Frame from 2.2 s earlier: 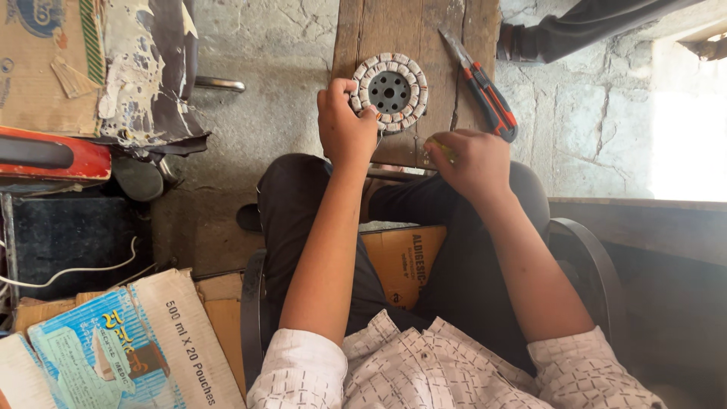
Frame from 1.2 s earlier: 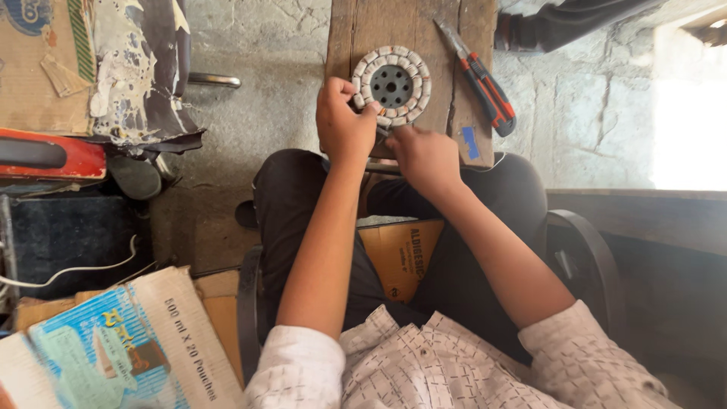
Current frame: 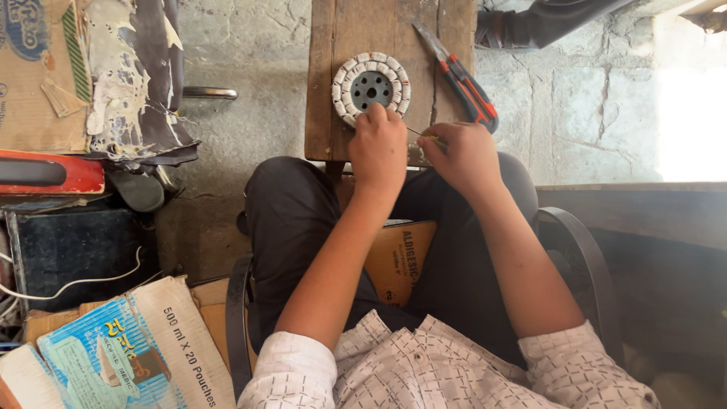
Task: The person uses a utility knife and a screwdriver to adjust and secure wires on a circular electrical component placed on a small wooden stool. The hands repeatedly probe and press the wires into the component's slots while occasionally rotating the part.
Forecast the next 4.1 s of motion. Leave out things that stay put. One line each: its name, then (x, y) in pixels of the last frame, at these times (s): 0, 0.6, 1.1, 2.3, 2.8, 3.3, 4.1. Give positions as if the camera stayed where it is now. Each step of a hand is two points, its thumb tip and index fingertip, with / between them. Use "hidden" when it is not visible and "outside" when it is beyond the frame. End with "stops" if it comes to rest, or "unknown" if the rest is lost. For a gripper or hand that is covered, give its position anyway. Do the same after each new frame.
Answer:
yellow-handled screwdriver: (432, 140) (420, 141) (415, 141) (405, 121) hidden hidden (392, 105)
left hand: (386, 126)/(383, 120) (356, 117)/(352, 113) (356, 111)/(332, 87) (359, 106)/(334, 86) (360, 106)/(337, 83) stops
right hand: (422, 142)/(429, 136) (413, 143)/(421, 142) (407, 143)/(414, 135) (404, 126)/(419, 139) (387, 126)/(405, 132) (386, 125)/(407, 131) (401, 121)/(423, 124)

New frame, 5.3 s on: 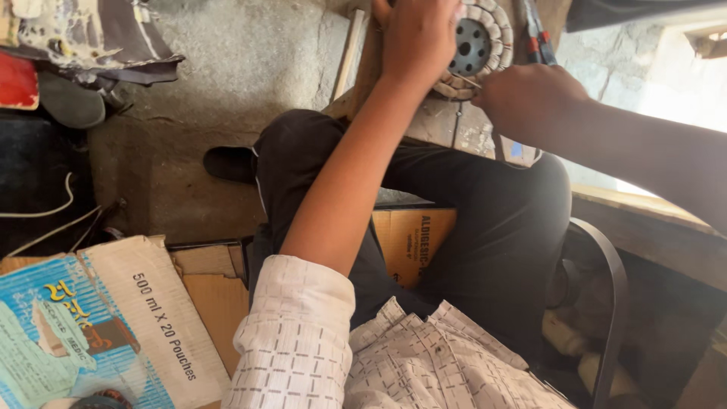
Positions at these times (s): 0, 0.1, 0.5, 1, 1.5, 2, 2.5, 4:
yellow-handled screwdriver: (474, 84) (474, 84) (476, 84) (523, 76) (577, 66) (583, 71) stops
red and black utility knife: (538, 41) (538, 41) (538, 41) (538, 41) (538, 41) (529, 63) (493, 152) (502, 170)
right hand: (478, 103)/(501, 100) (479, 104)/(501, 101) (487, 104)/(499, 100) (569, 118)/(584, 126) (546, 78)/(586, 47) (534, 99)/(561, 68) (524, 169)/(512, 147) (515, 198)/(523, 178)

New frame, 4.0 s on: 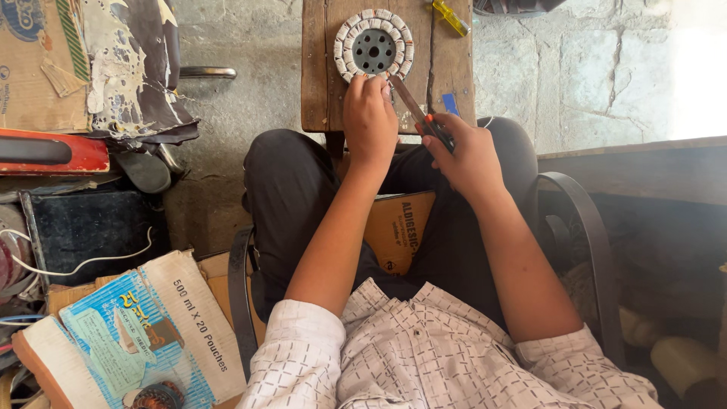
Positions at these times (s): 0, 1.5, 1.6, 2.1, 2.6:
red and black utility knife: (429, 125) (440, 118) (456, 97) (431, 67) (423, 70)
left hand: (386, 87)/(383, 80) (374, 90)/(375, 86) (375, 95)/(374, 90) (378, 94)/(378, 83) (376, 103)/(372, 100)
right hand: (425, 140)/(432, 121) (429, 126)/(431, 109) (447, 105)/(453, 85) (425, 85)/(435, 55) (419, 87)/(428, 62)

